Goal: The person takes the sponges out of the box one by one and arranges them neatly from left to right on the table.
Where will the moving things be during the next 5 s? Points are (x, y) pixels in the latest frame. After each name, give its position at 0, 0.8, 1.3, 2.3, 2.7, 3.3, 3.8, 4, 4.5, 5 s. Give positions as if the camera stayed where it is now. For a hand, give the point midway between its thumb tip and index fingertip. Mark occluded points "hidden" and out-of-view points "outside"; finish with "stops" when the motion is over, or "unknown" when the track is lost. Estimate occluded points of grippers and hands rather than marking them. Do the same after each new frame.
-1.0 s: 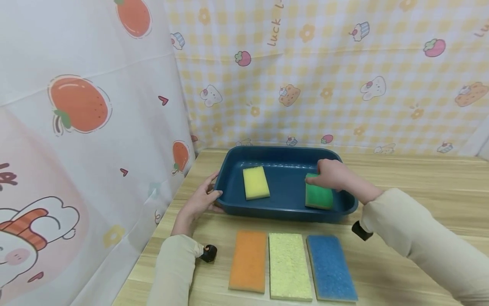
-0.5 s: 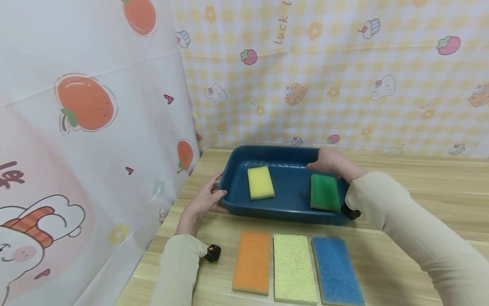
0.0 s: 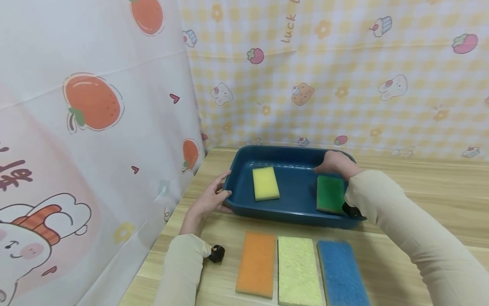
green sponge: (331, 194) (331, 194) (331, 196) (338, 185) (344, 185) (361, 195) (375, 208) (385, 214) (402, 240) (412, 267)
right hand: (319, 172) (321, 179) (320, 181) (324, 169) (330, 167) (343, 178) (354, 191) (360, 197) (374, 220) (379, 241)

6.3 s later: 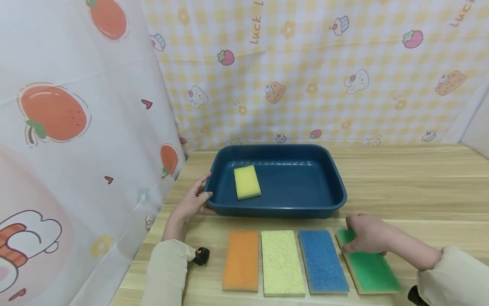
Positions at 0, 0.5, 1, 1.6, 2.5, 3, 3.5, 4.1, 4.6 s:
green sponge: (368, 262) (364, 262) (359, 255) stops
right hand: (344, 244) (342, 241) (341, 236) (312, 204) (255, 168) unknown

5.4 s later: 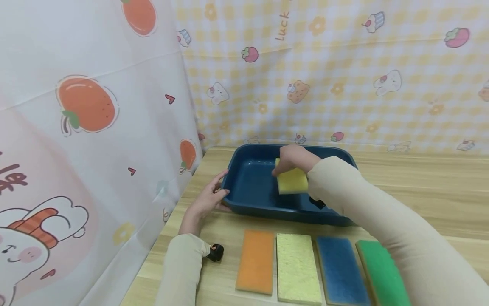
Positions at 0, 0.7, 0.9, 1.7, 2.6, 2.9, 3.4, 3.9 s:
smooth bright yellow sponge: (291, 176) (323, 193) (332, 200) (378, 228) (432, 260) (444, 271) (443, 281) (441, 282)
right hand: (276, 169) (305, 178) (313, 185) (355, 211) (406, 238) (416, 248) (417, 259) (416, 262)

